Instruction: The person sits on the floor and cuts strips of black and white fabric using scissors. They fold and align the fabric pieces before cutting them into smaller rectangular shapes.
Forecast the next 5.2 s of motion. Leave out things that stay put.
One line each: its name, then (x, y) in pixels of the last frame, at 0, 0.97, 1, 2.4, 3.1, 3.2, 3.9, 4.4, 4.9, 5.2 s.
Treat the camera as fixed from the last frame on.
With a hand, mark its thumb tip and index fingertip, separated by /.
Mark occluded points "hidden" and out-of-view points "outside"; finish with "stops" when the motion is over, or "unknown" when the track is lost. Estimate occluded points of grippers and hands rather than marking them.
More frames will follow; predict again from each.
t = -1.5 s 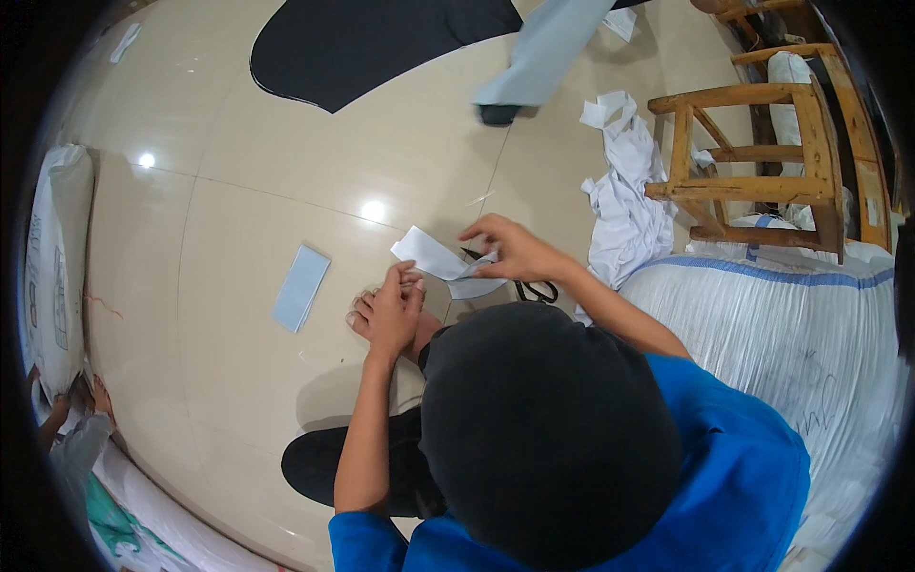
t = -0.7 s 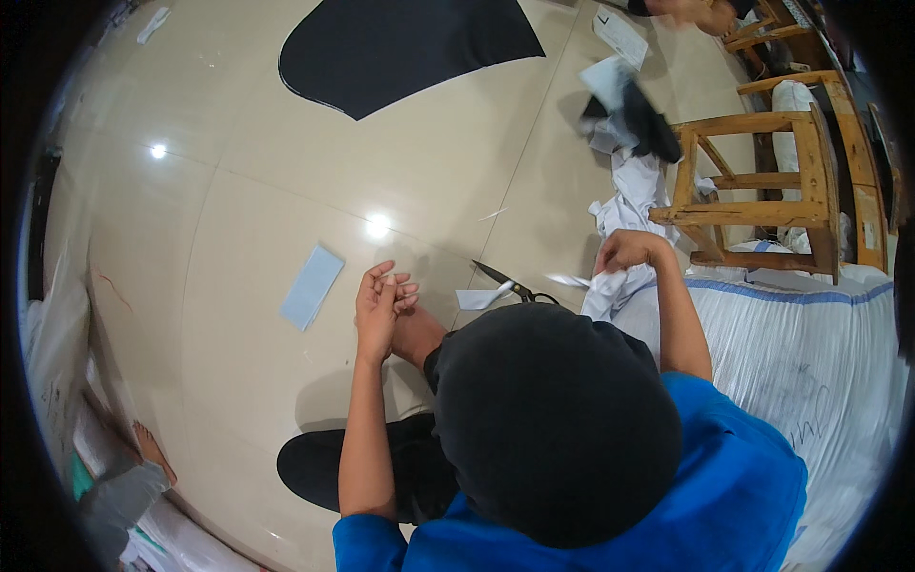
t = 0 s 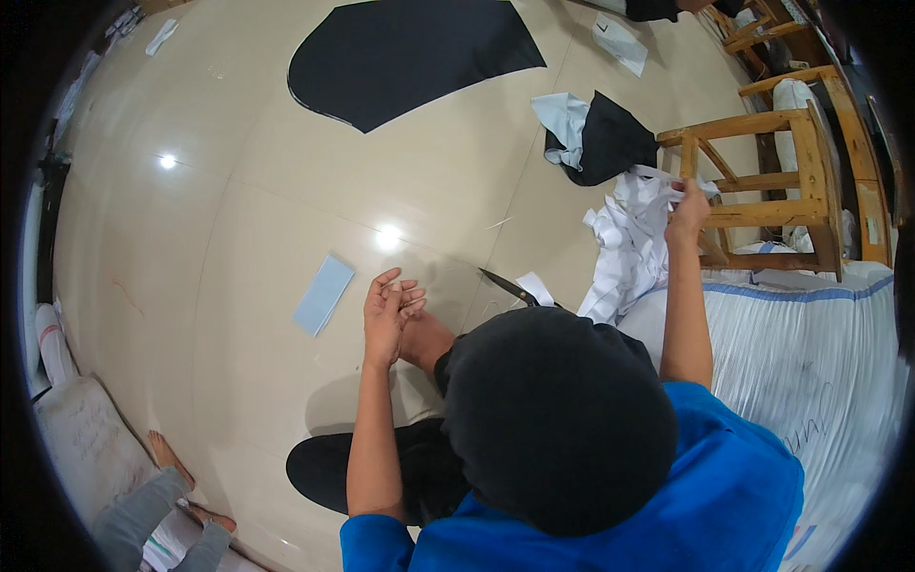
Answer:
long white fabric strip: (658, 177) (556, 117) (535, 116) (387, 244) (390, 262) (393, 260) (388, 249) (348, 210) (349, 230) (364, 306)
left hand: (397, 284)/(399, 273) (459, 249)/(452, 238) (444, 256)/(439, 249) (297, 396)/(289, 401) (302, 378)/(289, 376) (308, 378)/(291, 375) (240, 379)/(235, 375) (188, 361)/(190, 353) (198, 402)/(200, 403) (278, 424)/(253, 414)
right hand: (681, 176)/(677, 183) (727, 121)/(651, 27) (694, 101)/(630, 27) (505, 175)/(509, 166) (524, 175)/(524, 162) (519, 177)/(522, 164) (541, 139)/(541, 133) (511, 103)/(513, 116) (500, 144)/(503, 137) (452, 228)/(435, 215)

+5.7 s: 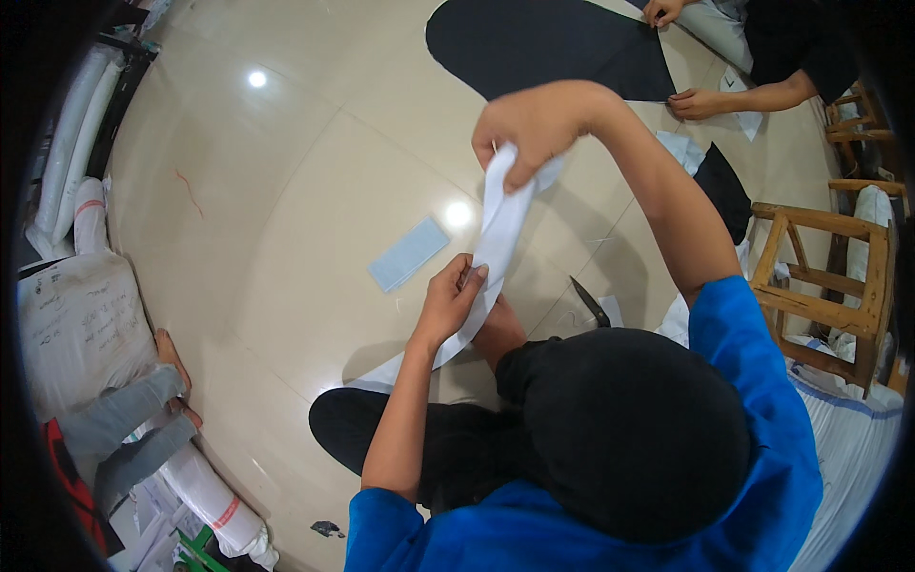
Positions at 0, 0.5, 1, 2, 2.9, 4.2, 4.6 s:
black tailor scissors: (593, 306) (593, 306) (593, 306) hidden (588, 264) (549, 272) (545, 272)
long white fabric strip: (489, 265) (456, 244) (492, 245) (515, 233) (511, 239) (517, 251) (517, 253)
left hand: (484, 270)/(477, 273) (459, 260)/(444, 253) (494, 263)/(474, 249) (525, 263)/(512, 249) (515, 263)/(501, 247) (517, 265)/(501, 253) (516, 266)/(500, 254)
right hand: (512, 183)/(498, 163) (486, 196)/(488, 175) (515, 208)/(520, 199) (560, 273)/(569, 269) (540, 277)/(549, 280) (552, 292)/(561, 302) (552, 289)/(562, 299)

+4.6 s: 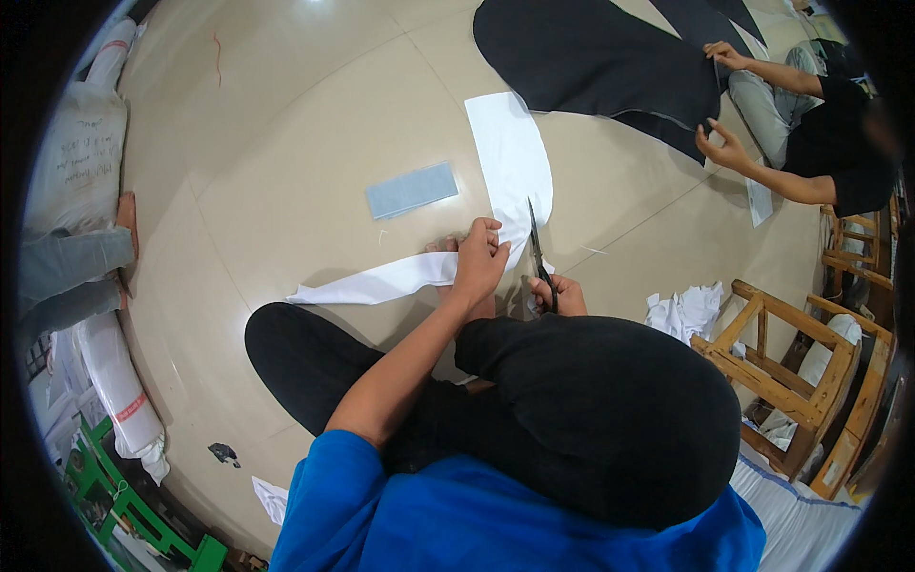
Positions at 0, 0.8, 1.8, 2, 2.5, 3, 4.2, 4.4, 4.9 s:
black tailor scissors: (539, 257) (538, 245) (533, 215) (531, 213) (529, 199) (524, 187) (518, 159) (520, 156) (522, 149)
right hand: (532, 280)/(537, 293) (533, 265)/(539, 281) (529, 235)/(534, 254) (527, 232)/(534, 252) (526, 216)/(532, 237) (522, 204)/(528, 224) (512, 176)/(520, 194) (511, 174)/(520, 191) (506, 161)/(515, 181)

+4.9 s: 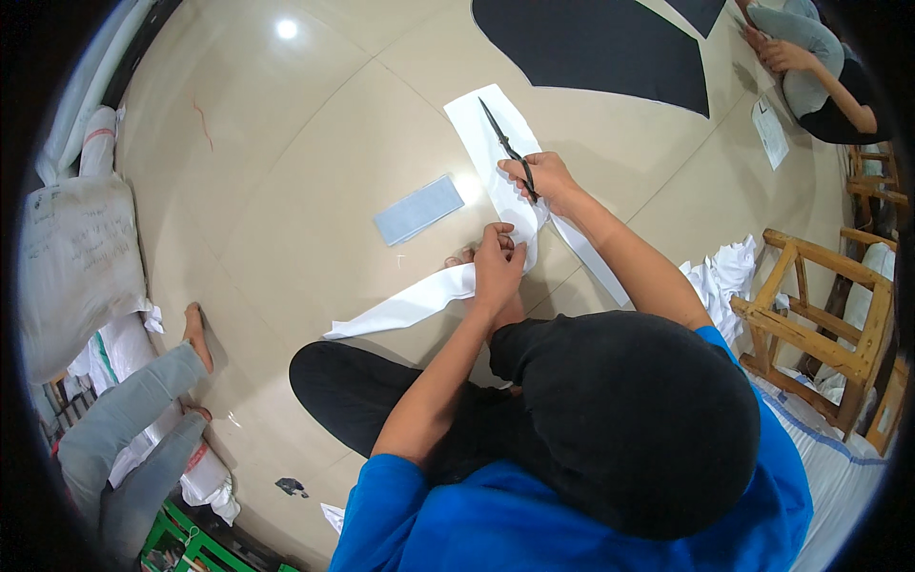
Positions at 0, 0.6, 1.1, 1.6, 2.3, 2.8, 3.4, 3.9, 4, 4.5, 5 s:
black tailor scissors: (510, 149) (516, 129) (641, 231) (675, 267) (703, 266) stops
long white fabric strip: (523, 236) (522, 227) (512, 238) (539, 230) (584, 183) (590, 175) (558, 204) (469, 72) (456, 52) (445, 43) (445, 43)
white fabric offcut: (583, 253) (583, 253) (647, 230) (682, 254) (690, 252) stops
left hand: (524, 246)/(510, 230) (519, 248)/(506, 231) (511, 246)/(497, 231) (542, 243)/(532, 218) (404, 209)/(385, 190) (392, 228)/(371, 213) (403, 230)/(384, 222) (392, 234)/(375, 225) (392, 235)/(374, 226) (414, 235)/(395, 217) (426, 240)/(413, 229)
right hand: (502, 162)/(517, 179) (501, 161)/(519, 176) (608, 245)/(625, 256) (642, 287)/(662, 282) (614, 180)/(603, 152) (591, 195)/(591, 169) (572, 196)/(573, 178) (498, 74)/(511, 51) (501, 86)/(513, 64) (440, 206)/(446, 178) (451, 209)/(447, 196)

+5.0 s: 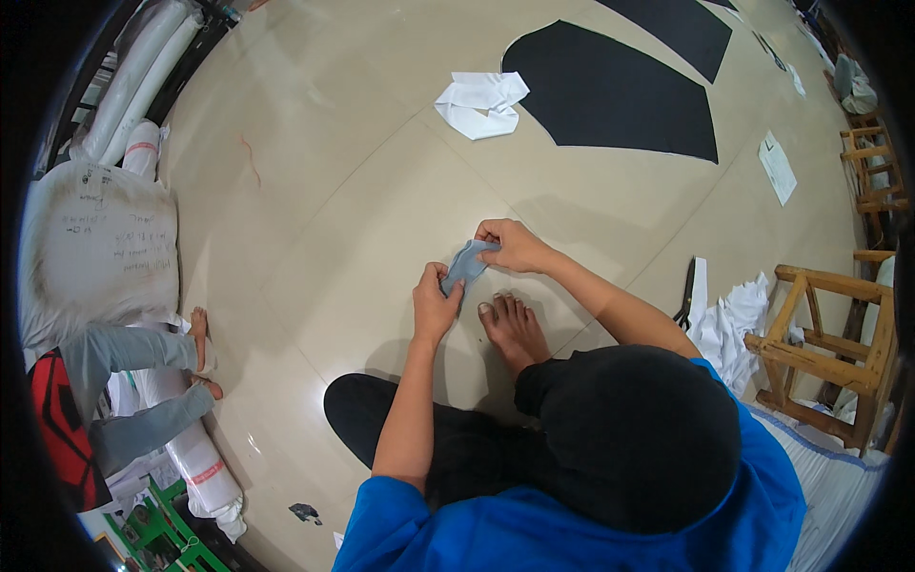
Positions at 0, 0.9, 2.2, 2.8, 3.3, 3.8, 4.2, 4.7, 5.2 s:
left hand: (460, 286)/(449, 275) (449, 274)/(435, 277) (450, 270)/(437, 263) (446, 260)/(438, 257) (449, 261)/(443, 260) (439, 257)/(431, 253) (435, 261)/(429, 255) (431, 265)/(429, 256) (429, 273)/(413, 262)
right hand: (484, 258)/(481, 245) (504, 256)/(504, 247) (505, 264)/(506, 255) (503, 261)/(504, 251) (501, 259)/(505, 248) (502, 258)/(504, 247) (501, 252)/(504, 243) stops

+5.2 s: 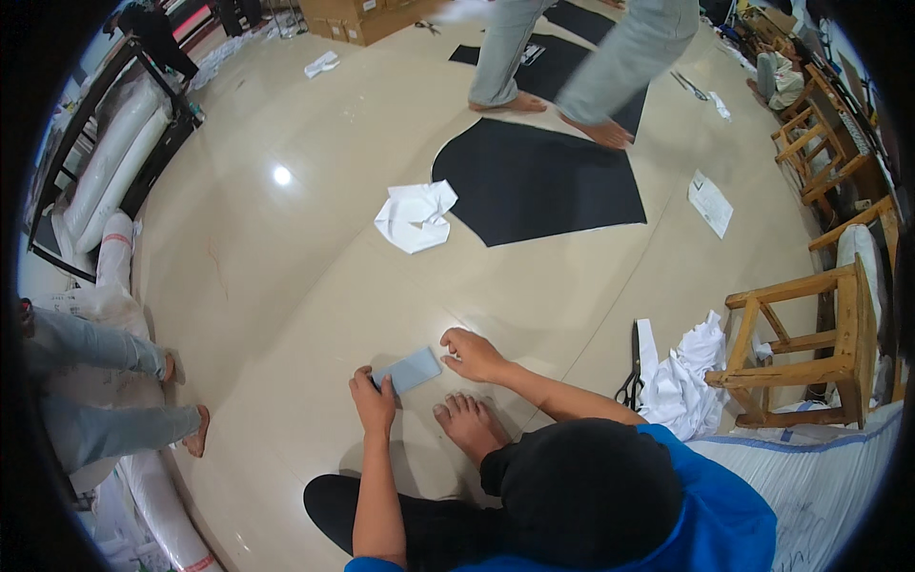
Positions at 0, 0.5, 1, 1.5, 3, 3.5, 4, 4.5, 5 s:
folded gray-blue fabric rectangle: (407, 372) (412, 369) (411, 366) (407, 368) (386, 385) (390, 387) stops
short white fabric strip: hidden hidden hidden hidden (658, 362) (673, 358) (630, 331) (555, 311) (572, 328)
left hand: (386, 379)/(370, 370) (390, 378)/(376, 373) (380, 363)/(365, 354) (369, 370)/(355, 360) (393, 371)/(362, 356) unknown
right hand: (447, 358)/(447, 342) (529, 362)/(533, 354) (680, 366)/(685, 362) (666, 372)/(673, 370) (643, 377)/(651, 375) (707, 318)/(706, 319) (634, 316)/(634, 315) (575, 274)/(571, 273) (612, 261)/(610, 259)

